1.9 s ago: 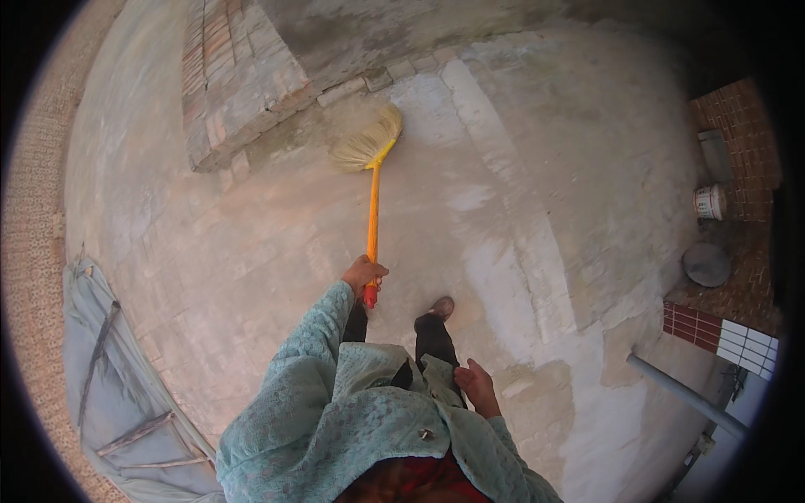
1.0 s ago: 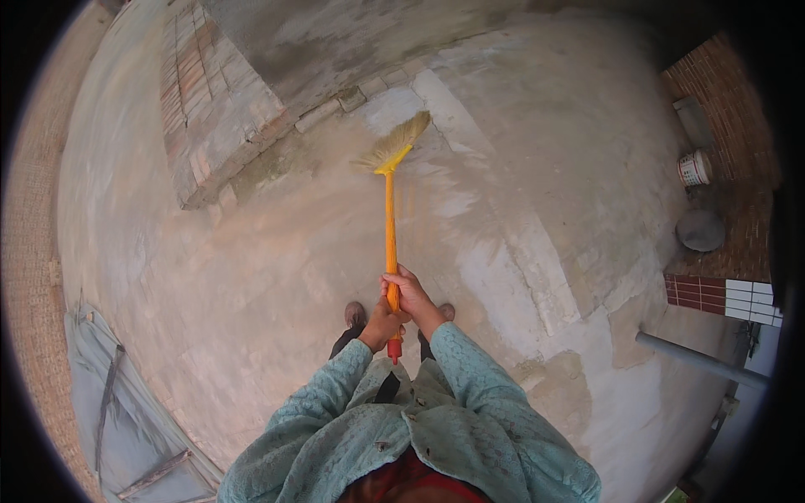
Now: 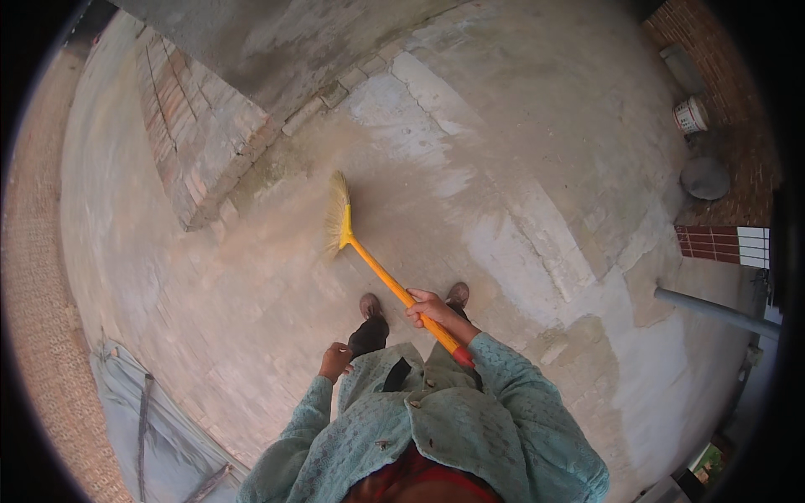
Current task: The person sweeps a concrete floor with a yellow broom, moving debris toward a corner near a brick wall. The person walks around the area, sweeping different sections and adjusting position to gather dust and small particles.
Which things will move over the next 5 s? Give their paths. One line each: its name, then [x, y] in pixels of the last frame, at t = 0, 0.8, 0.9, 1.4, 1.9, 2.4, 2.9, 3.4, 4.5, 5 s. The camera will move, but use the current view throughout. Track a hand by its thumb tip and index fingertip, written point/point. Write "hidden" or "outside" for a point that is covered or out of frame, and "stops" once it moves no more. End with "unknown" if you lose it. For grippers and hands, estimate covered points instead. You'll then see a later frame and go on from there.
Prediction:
yellow broom with orange handle: [376, 267] [530, 224] [472, 269] [547, 244] [517, 256] [570, 197] [458, 178] [584, 152] [577, 135] [568, 213]
left hand: [350, 352]/[348, 350] [348, 355]/[348, 352] [347, 350]/[346, 347] [345, 342]/[344, 339] [356, 325]/[356, 322] [347, 322]/[347, 321] [364, 262]/[365, 260] [393, 254]/[391, 253] [384, 265]/[382, 265] [396, 241]/[396, 242]
right hand: [409, 311]/[403, 295] [527, 294]/[540, 265] [498, 346]/[501, 316] [537, 294]/[551, 276] [530, 337]/[533, 307] [571, 257]/[579, 233] [509, 251]/[501, 229] [596, 199]/[596, 189] [582, 184]/[587, 168] [596, 280]/[594, 259]

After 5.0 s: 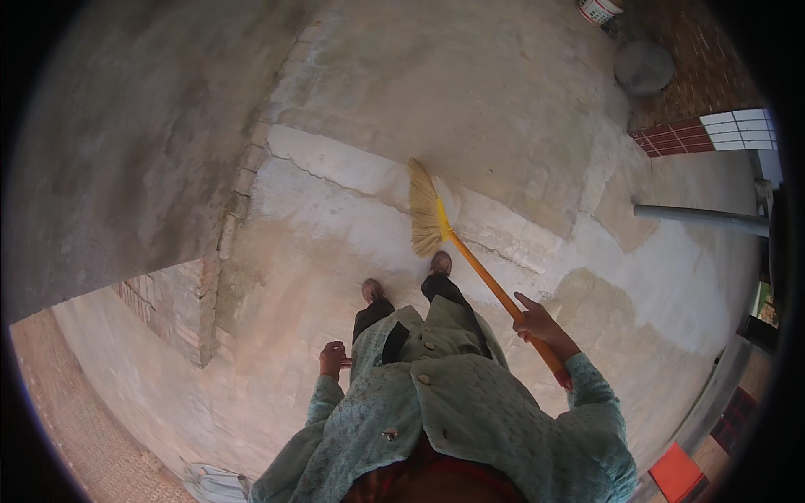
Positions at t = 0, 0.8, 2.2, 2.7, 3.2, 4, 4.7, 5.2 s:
yellow broom with orange handle: [474, 262] [433, 221] [517, 202] [468, 191] [518, 121] [555, 89] [500, 68] [574, 45]
left hand: [341, 348]/[342, 344] [339, 347]/[340, 343] [327, 336]/[328, 332] [337, 335]/[338, 334] [331, 276]/[332, 273] [367, 248]/[365, 248] [394, 115]/[395, 116] [421, 154]/[420, 154]
right hand: [519, 326]/[519, 293] [486, 303]/[481, 268] [537, 270]/[538, 241] [514, 256]/[507, 227] [533, 193]/[538, 162] [574, 132]/[576, 114] [547, 111]/[542, 99] [589, 83]/[588, 69]

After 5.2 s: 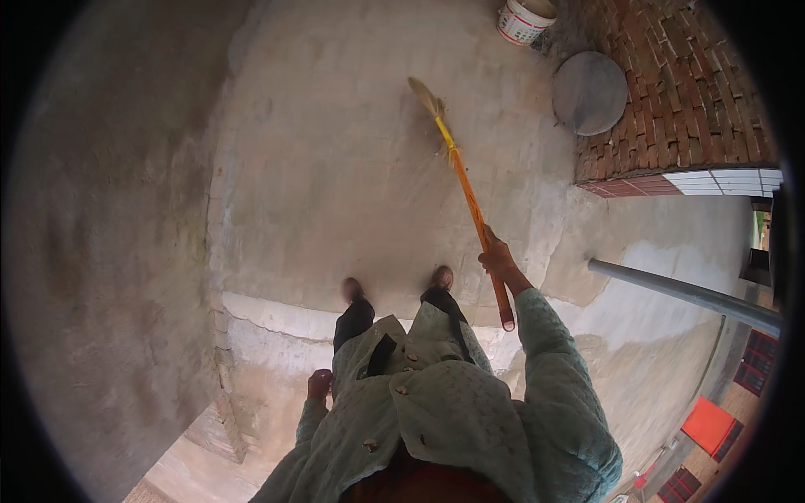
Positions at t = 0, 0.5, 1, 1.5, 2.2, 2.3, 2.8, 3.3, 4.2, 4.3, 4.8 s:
yellow broom with orange handle: [468, 192] [441, 294] [493, 203] [429, 287] [475, 156] [470, 151] [272, 243] [296, 293] [302, 238] [280, 255] [259, 227]
left hand: [328, 372]/[329, 369] [318, 334]/[318, 333] [324, 327]/[321, 329] [325, 319]/[324, 319] [444, 290]/[445, 289] [441, 292]/[444, 290] [304, 340]/[303, 338] [315, 337]/[310, 342] [342, 332]/[335, 332] [332, 334]/[325, 336] [309, 282]/[307, 285]
right hand: [484, 259]/[488, 225] [481, 349]/[473, 319] [489, 277]/[495, 247] [454, 328]/[448, 302] [428, 244]/[449, 213] [417, 241]/[442, 210] [456, 288]/[462, 274] [459, 312]/[461, 299] [507, 282]/[507, 271] [507, 266]/[507, 254] [400, 189]/[401, 178]

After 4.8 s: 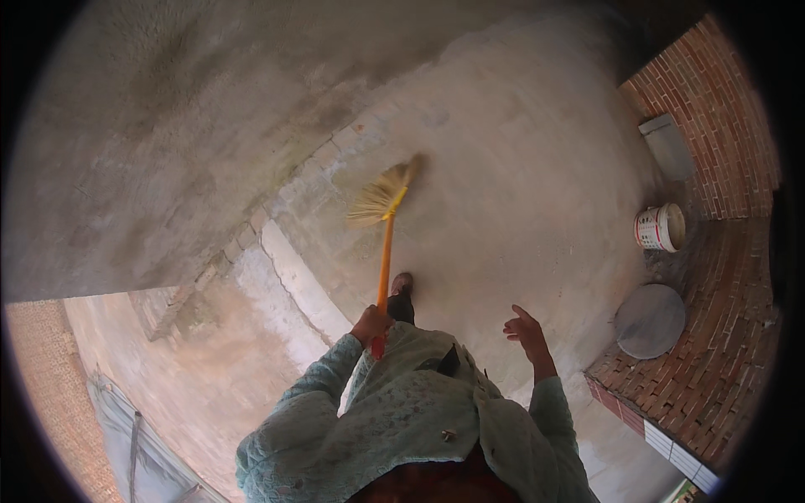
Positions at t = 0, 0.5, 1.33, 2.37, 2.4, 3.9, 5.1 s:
yellow broom with orange handle: [387, 241] [385, 211] [403, 163] [412, 114] [420, 111] [616, 142] [573, 260]
left hand: [392, 321]/[387, 320] [387, 320]/[380, 316] [437, 213]/[437, 211] [441, 163]/[439, 167] [446, 163]/[444, 167] [573, 60]/[571, 68] [551, 99]/[547, 100]
right hand: [515, 322]/[516, 309] [514, 340]/[517, 326] [558, 326]/[560, 318] [561, 186]/[556, 183] [562, 184]/[558, 182] [611, 151]/[611, 154] [546, 222]/[541, 242]

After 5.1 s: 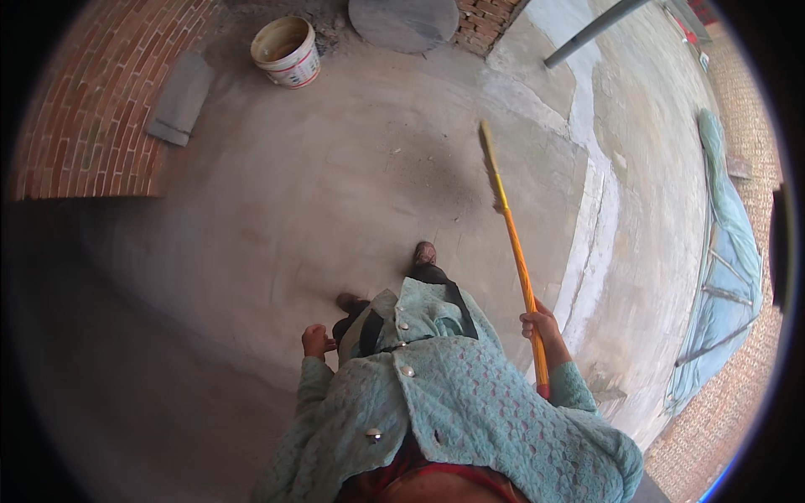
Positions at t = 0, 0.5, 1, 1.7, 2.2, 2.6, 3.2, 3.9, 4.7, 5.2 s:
yellow broom with orange handle: [516, 245] [466, 245] [492, 215] [472, 209] [476, 167] [558, 163] [548, 176] [539, 173] [559, 171] [610, 152]
left hand: [323, 326]/[323, 325] [313, 343]/[312, 341] [318, 323]/[317, 322] [318, 324]/[315, 322] [316, 320]/[315, 322] [336, 235]/[335, 234] [649, 61]/[662, 79] [693, 93]/[684, 99] [667, 88]/[666, 104] [410, 211]/[402, 209]
right hand: [525, 315]/[526, 294] [457, 269]/[459, 269] [487, 271]/[496, 252] [467, 244]/[469, 239] [484, 220]/[485, 199] [554, 221]/[560, 204] [539, 201]/[540, 200] [535, 206]/[534, 204] [561, 215]/[557, 207] [602, 182]/[606, 180]

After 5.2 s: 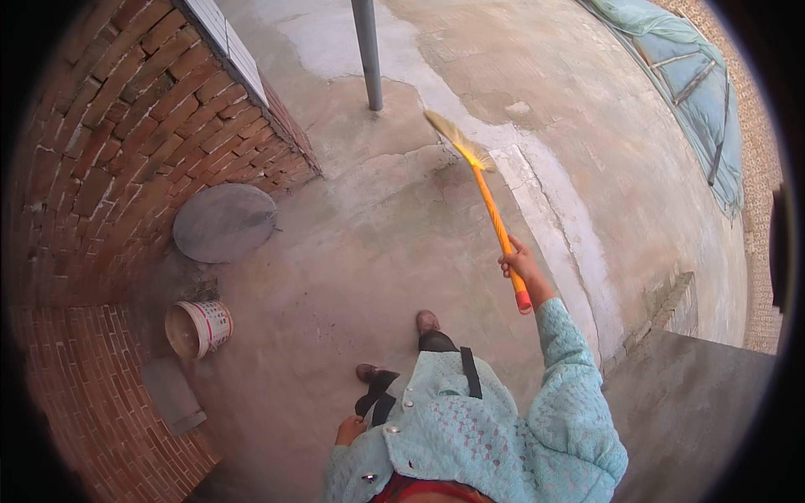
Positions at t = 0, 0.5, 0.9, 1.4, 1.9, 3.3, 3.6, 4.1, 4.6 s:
yellow broom with orange handle: [489, 202] [460, 209] [452, 272] [413, 232] [378, 305] [419, 318] [355, 341] [246, 386] [356, 403]
left hand: [364, 423]/[360, 419] [368, 434]/[366, 430] [349, 409]/[349, 405] [362, 436]/[362, 432] [346, 426]/[347, 422] [362, 465]/[362, 461] [352, 468]/[353, 465] [326, 474]/[328, 470] [314, 465]/[316, 462]
right hand: [501, 260]/[509, 236] [467, 265]/[470, 243] [506, 353]/[506, 313] [431, 279]/[432, 266] [438, 367]/[440, 328] [437, 341]/[439, 336] [384, 369]/[384, 361] [286, 406]/[278, 394] [398, 453]/[392, 432]

